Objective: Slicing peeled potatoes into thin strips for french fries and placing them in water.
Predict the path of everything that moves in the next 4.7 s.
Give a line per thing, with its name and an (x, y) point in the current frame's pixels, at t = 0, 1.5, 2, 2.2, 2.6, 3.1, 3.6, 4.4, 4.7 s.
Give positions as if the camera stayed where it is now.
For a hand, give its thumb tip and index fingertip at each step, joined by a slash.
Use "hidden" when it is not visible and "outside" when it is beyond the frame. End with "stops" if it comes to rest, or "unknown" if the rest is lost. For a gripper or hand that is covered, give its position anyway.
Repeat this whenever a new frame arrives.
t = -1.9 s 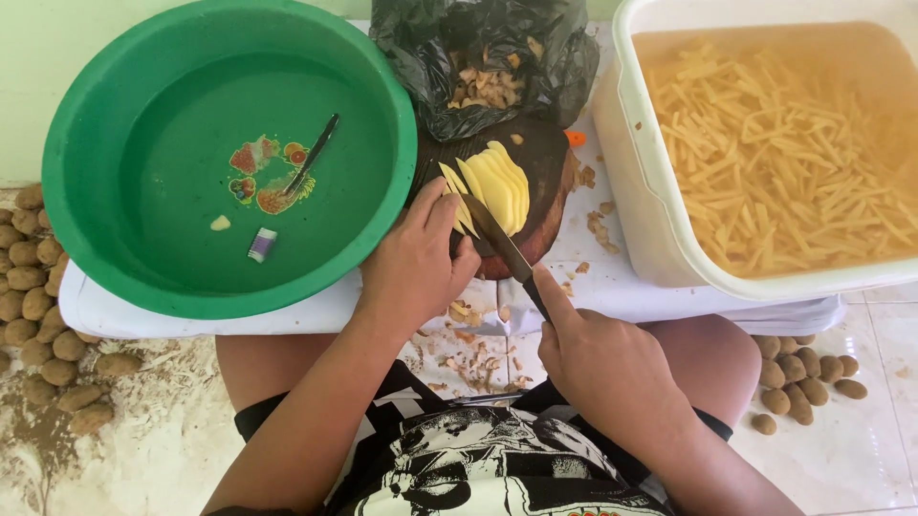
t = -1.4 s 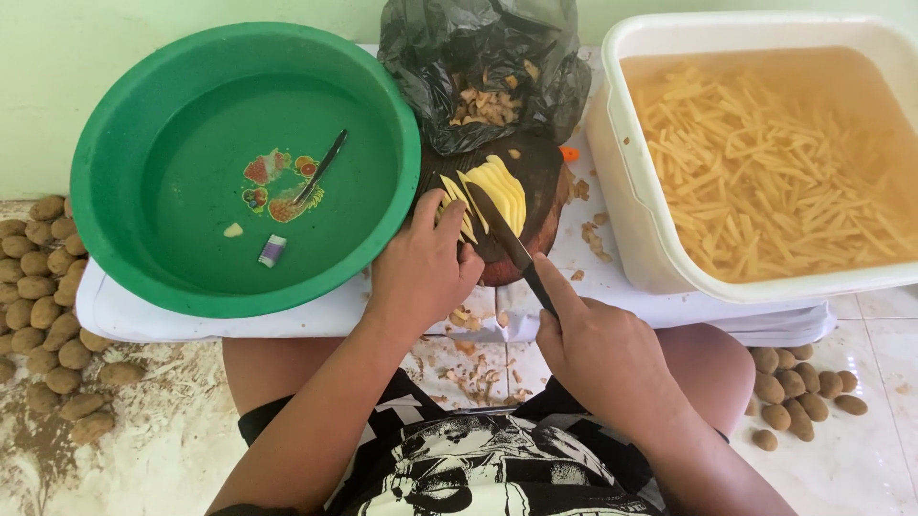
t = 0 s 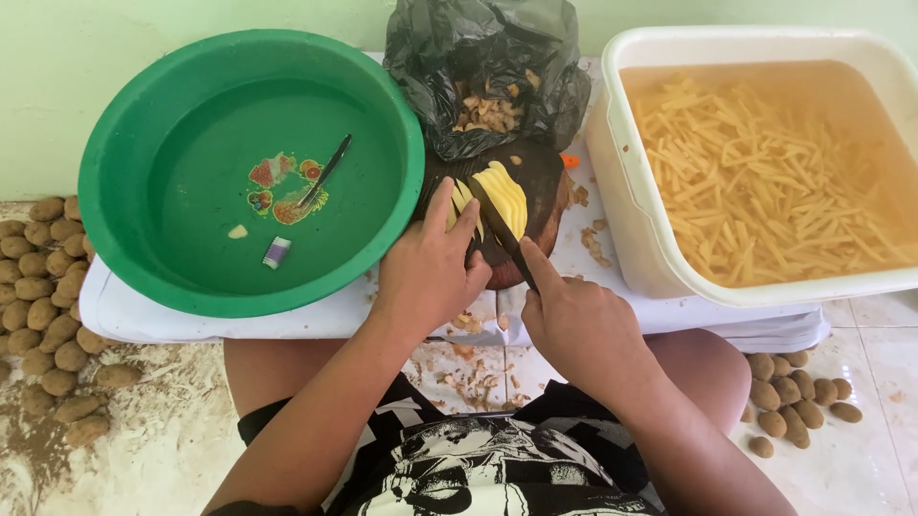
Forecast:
black-handled kitchen knife: (512, 248) (510, 260) (522, 263) (523, 265) (518, 267) (532, 277) (530, 263) (514, 252) (513, 256)
left hand: (473, 259)/(472, 204) (475, 258)/(465, 203) (463, 278)/(444, 234) (463, 277)/(448, 233) (479, 281)/(476, 230) (480, 281)/(477, 242) (454, 276)/(441, 239) (455, 267)/(448, 235) (454, 265)/(447, 236)
right hand: (541, 300)/(531, 251) (545, 325)/(530, 272) (551, 320)/(537, 268) (551, 318)/(539, 271) (551, 322)/(539, 276) (565, 339)/(561, 282) (563, 317)/(554, 271) (544, 311)/(534, 259) (543, 313)/(534, 260)

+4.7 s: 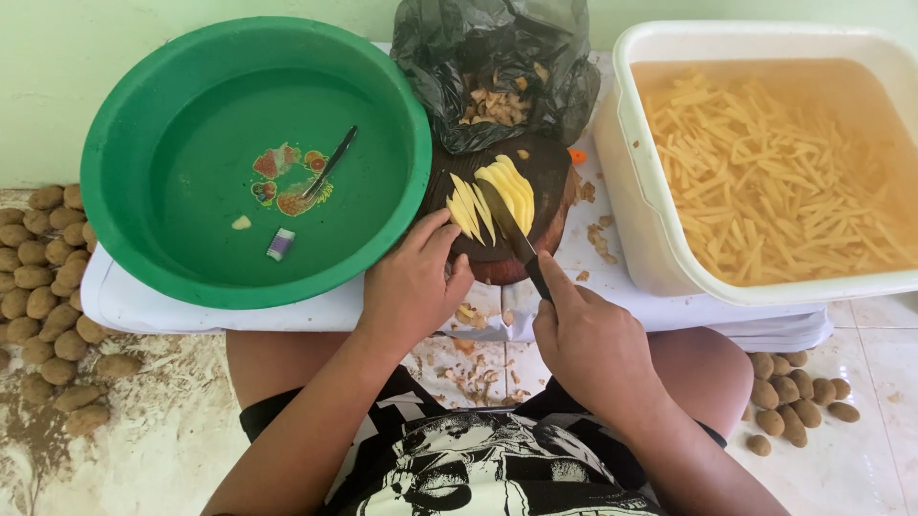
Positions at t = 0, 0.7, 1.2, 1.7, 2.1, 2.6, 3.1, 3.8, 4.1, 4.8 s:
black-handled kitchen knife: (522, 251) (508, 256) (513, 257) (605, 246) (774, 214) (791, 210) (798, 233) (898, 137) (893, 140) (883, 148)
bunch of potato strips: (468, 211) (467, 205) (468, 206) (561, 167) (739, 148) (753, 133) hidden hidden hidden hidden
small potato sliver: hidden hidden hidden (447, 202) (445, 227) hidden hidden hidden hidden hidden
left hand: (461, 259)/(456, 230) (460, 248)/(459, 222) (462, 246)/(462, 216) (435, 264)/(465, 223) (428, 272)/(457, 262) (617, 227)/(604, 241) (698, 147)/(719, 165) (704, 153)/(745, 148) (758, 109)/(805, 117) (731, 130)/(726, 129)
right hand: (552, 308)/(543, 255) (538, 296)/(525, 255) (548, 294)/(526, 258) (649, 313)/(625, 256) (809, 286)/(797, 223) (823, 279)/(822, 221) (828, 303)/(826, 251) outside/(914, 155) outside/(912, 159) (914, 202)/(896, 168)

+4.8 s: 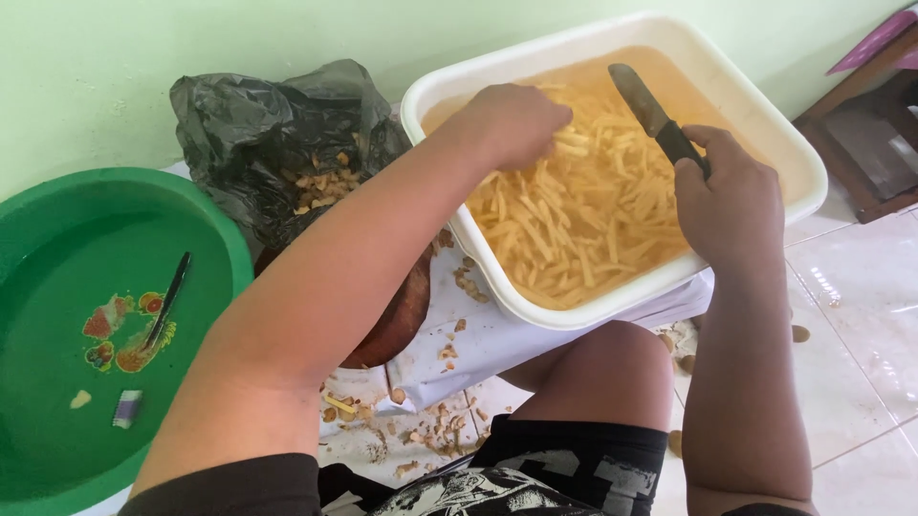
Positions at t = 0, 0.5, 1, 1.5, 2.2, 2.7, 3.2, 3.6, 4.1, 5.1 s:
black-handled kitchen knife: (660, 126) (667, 118) (667, 121) (668, 123) (667, 123) (668, 121) (713, 90) (677, 110) (684, 111) (701, 107)
left hand: (542, 141)/(540, 140) (585, 149)/(601, 158) (535, 268)/(576, 225) (534, 156)/(562, 141) (553, 135)/(543, 116) (540, 138)/(562, 113) (557, 177)/(569, 171) (606, 137)/(604, 136) (542, 135)/(539, 110) (584, 128)/(635, 117)
right hand: (699, 169)/(681, 139) (706, 165)/(693, 131) (706, 164)/(690, 134) (706, 166)/(695, 133) (704, 168)/(691, 136) (704, 166)/(695, 133) (726, 169)/(723, 109) (688, 160)/(702, 133) (696, 155)/(707, 139) (714, 149)/(713, 138)

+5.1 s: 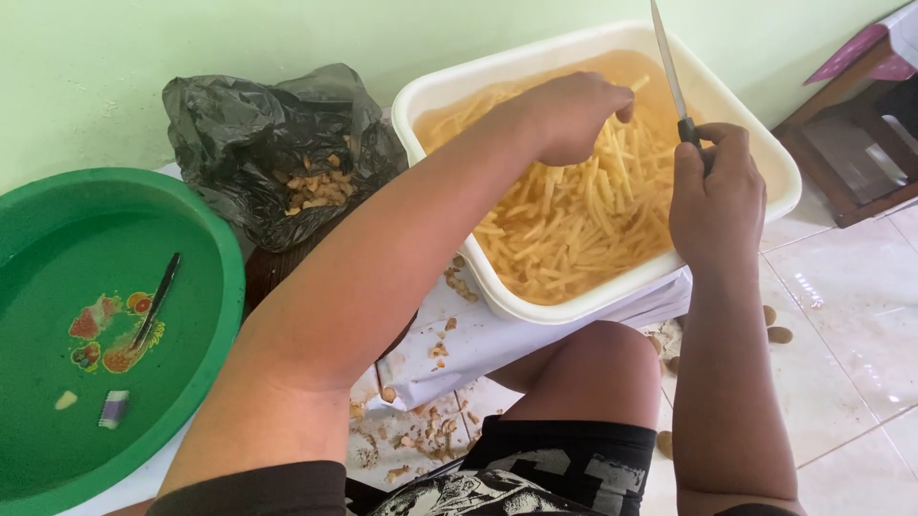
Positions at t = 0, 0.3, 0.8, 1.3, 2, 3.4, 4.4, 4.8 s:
black-handled kitchen knife: (681, 112) (683, 110) (684, 112) (681, 110) (683, 106) (360, 326) (343, 334) (350, 338)
stack of potato slices: (322, 252) (322, 252) (322, 252) (322, 252) (351, 276) stops
left hand: (571, 132)/(620, 122) (585, 132)/(590, 122) (543, 193)/(571, 153) (334, 235)/(375, 224) (307, 288)/(326, 296) (322, 347)/(307, 328) (326, 343)/(304, 325) (328, 342)/(304, 321)
right hand: (694, 152)/(693, 141) (697, 153)/(696, 143) (700, 152)/(695, 143) (695, 151)/(697, 139) (701, 149)/(696, 138) (408, 372)/(390, 333) (384, 383)/(362, 351) (397, 387)/(367, 357)

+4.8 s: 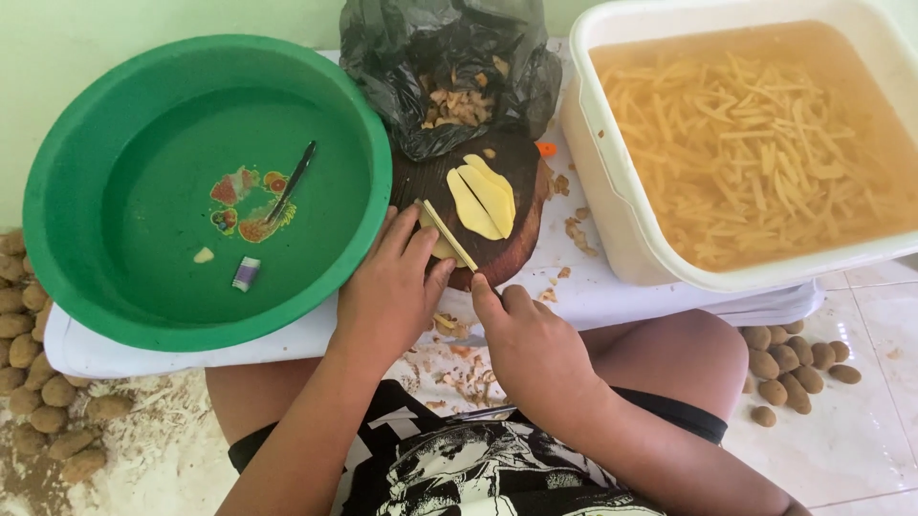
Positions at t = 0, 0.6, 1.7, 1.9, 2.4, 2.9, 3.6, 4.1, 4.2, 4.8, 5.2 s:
right hand: (503, 319)/(481, 283) (502, 307)/(488, 277) (497, 323)/(478, 280) (509, 334)/(493, 293) (502, 307)/(492, 271) (515, 342)/(486, 280) (501, 308)/(490, 272) (500, 322)/(486, 284) (499, 323)/(485, 285) (509, 331)/(483, 283) (500, 313)/(487, 275)

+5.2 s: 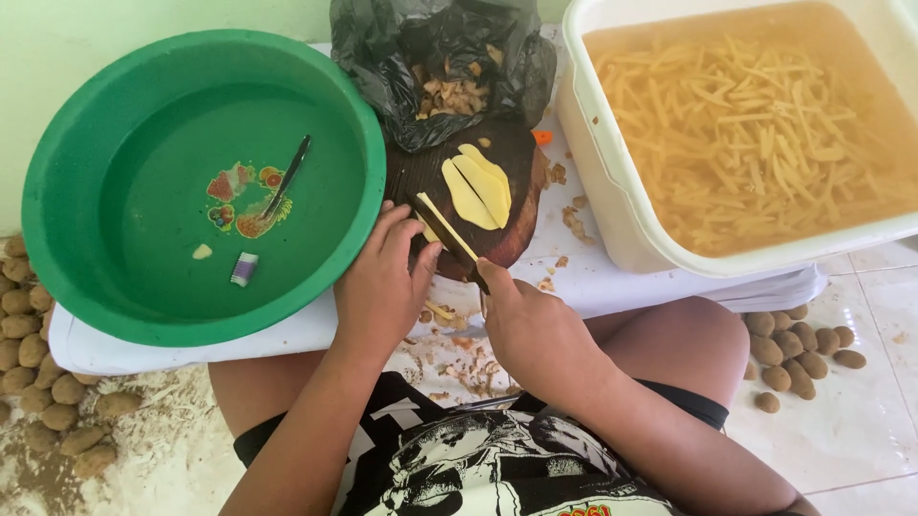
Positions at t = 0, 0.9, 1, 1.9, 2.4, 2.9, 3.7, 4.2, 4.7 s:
black-handled kitchen knife: (465, 261) (479, 255) (480, 254) (484, 248) (499, 235) (521, 229) (567, 253) outside (872, 69)
bunch of potato strips: (440, 228) (442, 216) (442, 216) (448, 218) (458, 229) (449, 240) (441, 247) (653, 100) (681, 90)
left hand: (440, 245)/(421, 230) (440, 245)/(422, 230) (441, 247)/(423, 222) (438, 251)/(464, 213) (438, 223)/(447, 217) (431, 231)/(439, 229) (402, 235)/(418, 240) (613, 107)/(618, 101) (654, 107)/(657, 86)
right hand: (498, 304)/(484, 267) (504, 287)/(490, 252) (503, 289)/(489, 252) (525, 288)/(502, 262) (537, 280)/(520, 253) (551, 273)/(547, 240) (596, 311)/(596, 267) outside (866, 128)/(879, 101)

